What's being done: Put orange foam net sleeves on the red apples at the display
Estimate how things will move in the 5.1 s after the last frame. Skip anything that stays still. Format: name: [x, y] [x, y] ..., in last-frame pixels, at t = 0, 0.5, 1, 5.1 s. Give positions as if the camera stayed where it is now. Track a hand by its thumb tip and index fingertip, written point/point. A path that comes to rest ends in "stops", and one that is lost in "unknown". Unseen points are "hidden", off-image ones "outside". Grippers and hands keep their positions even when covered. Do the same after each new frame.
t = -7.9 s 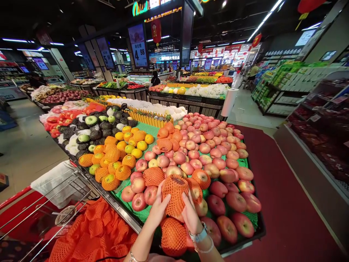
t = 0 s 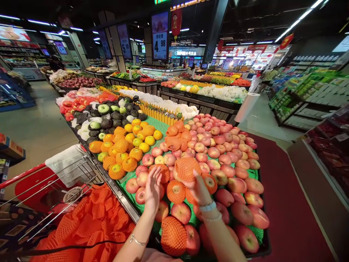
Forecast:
left hand: [149, 176]/[155, 169] [90, 205]/[93, 202] [113, 222]/[113, 225] [149, 193]/[154, 190]

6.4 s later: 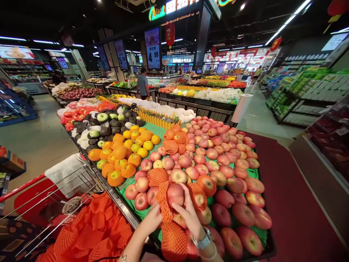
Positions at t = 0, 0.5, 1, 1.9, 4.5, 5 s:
red apple: [176, 194] [175, 195] [170, 195] [167, 200] [161, 200] [167, 198]
left hand: [171, 210]/[172, 207] [170, 208]/[172, 203] [164, 207]/[162, 210] unknown
right hand: [173, 204]/[177, 184] [169, 209]/[177, 185] [171, 208]/[172, 206] [179, 201]/[179, 205] [165, 210]/[173, 190] [166, 208]/[177, 187]

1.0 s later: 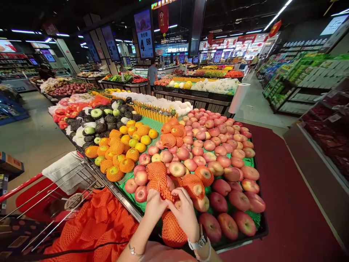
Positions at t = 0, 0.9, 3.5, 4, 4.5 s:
red apple: [168, 186] [166, 191] [160, 192] [166, 189] [165, 196]
orange foam net sleeve: [162, 187] [165, 190] [160, 192] [166, 189] [165, 196]
right hand: [170, 198]/[171, 196] [177, 191]/[178, 195] [164, 201]/[171, 181] [164, 198]/[175, 179] [169, 198]/[170, 189]

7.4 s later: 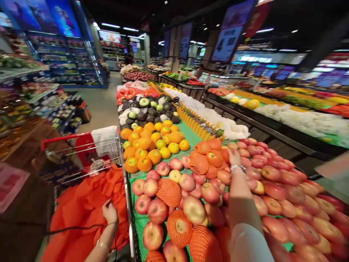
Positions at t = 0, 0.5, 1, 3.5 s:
orange foam net sleeve: hidden hidden [90, 208] [153, 235]
left hand: [112, 197]/[113, 198] [118, 211]/[116, 209] [92, 209]/[96, 207] [156, 242]/[159, 232]

